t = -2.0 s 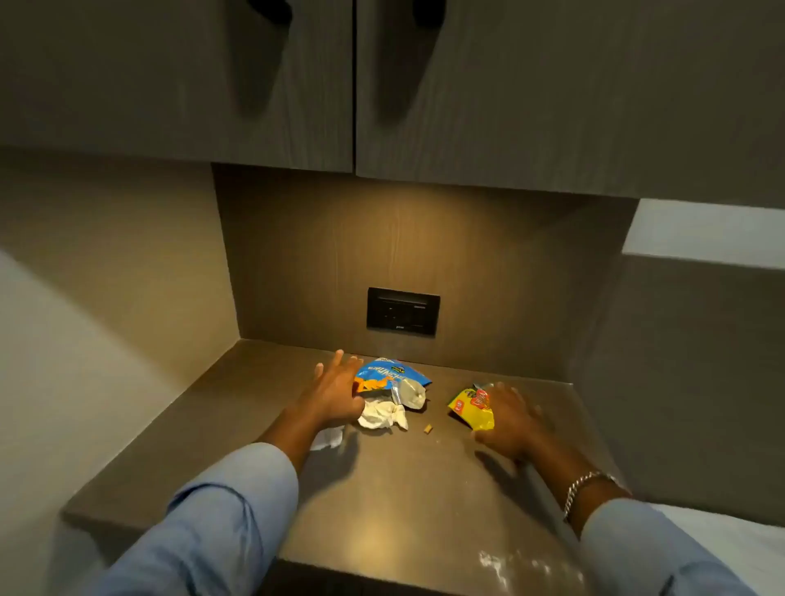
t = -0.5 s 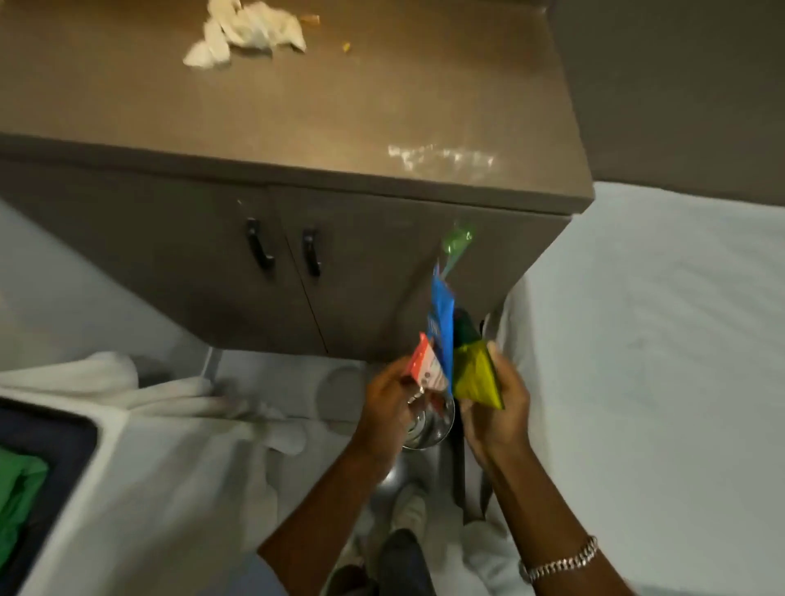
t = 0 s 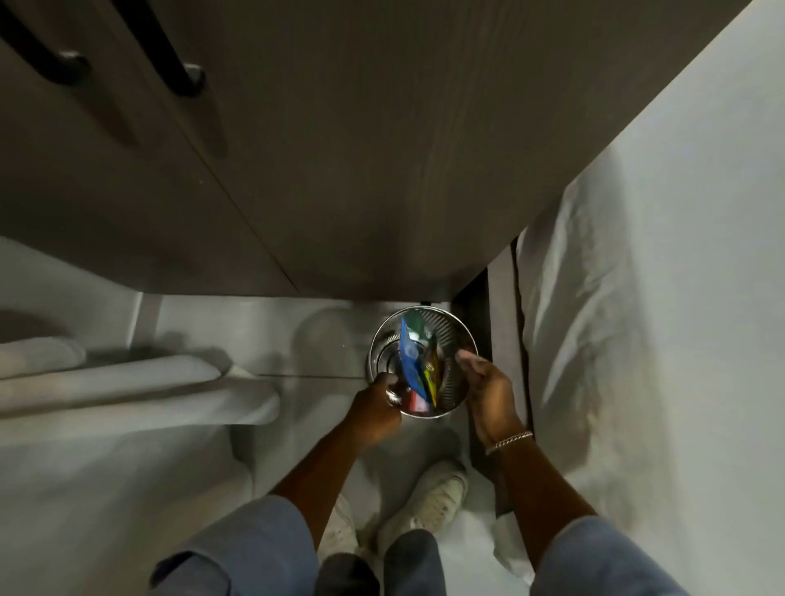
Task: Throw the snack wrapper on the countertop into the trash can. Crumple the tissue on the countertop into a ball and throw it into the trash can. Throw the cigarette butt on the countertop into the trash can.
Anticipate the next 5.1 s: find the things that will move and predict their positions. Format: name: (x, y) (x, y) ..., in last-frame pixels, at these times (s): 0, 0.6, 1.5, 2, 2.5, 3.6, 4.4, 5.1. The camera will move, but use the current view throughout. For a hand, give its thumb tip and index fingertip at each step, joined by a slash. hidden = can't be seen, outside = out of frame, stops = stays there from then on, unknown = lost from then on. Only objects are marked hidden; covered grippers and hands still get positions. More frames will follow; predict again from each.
white tissue: hidden hidden outside hidden (436, 247) (428, 363) stops
cigarette butt: outside outside outside outside outside outside outside (524, 162)
cigarette butt: outside outside outside outside outside outside outside (628, 139)

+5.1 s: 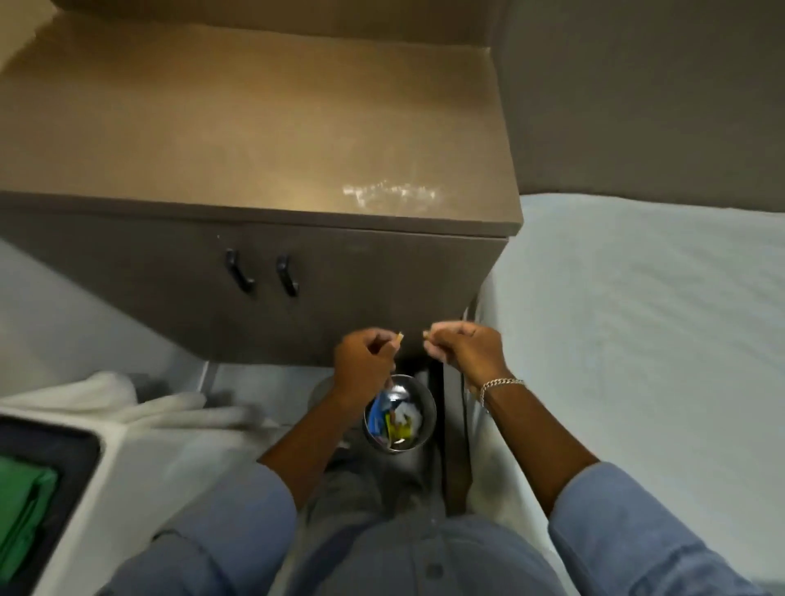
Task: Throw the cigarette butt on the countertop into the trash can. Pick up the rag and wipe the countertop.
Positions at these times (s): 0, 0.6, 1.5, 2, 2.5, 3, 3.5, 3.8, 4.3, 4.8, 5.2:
green rag: (21, 510) (21, 510) (178, 419) (394, 421) (394, 407) (493, 156) (354, 193) (401, 150) (376, 321) (331, 207) (364, 95)
metal mesh trash can: (400, 414) (400, 414) (400, 414) (398, 414) (389, 397) (357, 348) (374, 340) (388, 340) (368, 341) (326, 325) (248, 329)
left hand: (391, 343)/(397, 345) (182, 467)/(190, 452) (110, 452)/(93, 443) (373, 416)/(361, 422) (362, 416)/(351, 400) (291, 365)/(304, 345) (325, 348)/(323, 335) (336, 348)/(335, 327) (299, 341)/(311, 329) (210, 353)/(237, 340) (151, 364)/(156, 344)
right hand: (430, 335)/(430, 331) (363, 402)/(360, 405) (159, 474)/(156, 399) (389, 441)/(387, 398) (387, 427)/(391, 388) (499, 206)/(499, 133) (381, 182)/(336, 175) (424, 146)/(382, 132) (380, 339)/(340, 309) (319, 235)/(253, 184) (325, 110)/(341, 84)

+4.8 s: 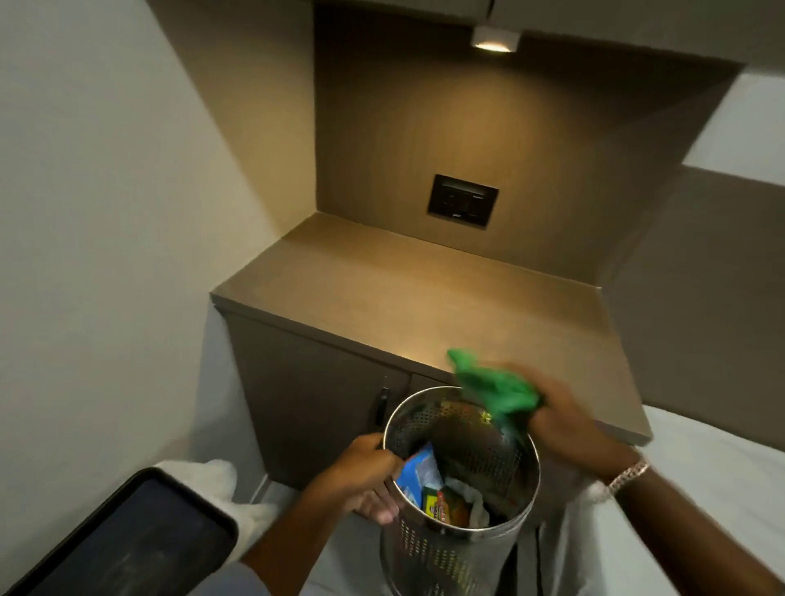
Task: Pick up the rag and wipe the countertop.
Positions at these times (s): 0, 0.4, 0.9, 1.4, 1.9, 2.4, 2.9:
green rag: (493, 385) (502, 298) (391, 242) (265, 284) (451, 325) (537, 470) outside
metal mesh trash can: (459, 482) (395, 442) (358, 409) (343, 390) (426, 432) (523, 547) outside
left hand: (387, 481)/(400, 474) (338, 476)/(339, 458) (308, 462)/(293, 448) (299, 453)/(268, 431) (370, 489)/(362, 475) (471, 560)/(458, 525) outside
right hand: (513, 413)/(481, 369) (484, 309)/(496, 294) (399, 254)/(393, 239) (289, 283)/(265, 286) (458, 316)/(444, 321) (555, 475)/(530, 460) outside

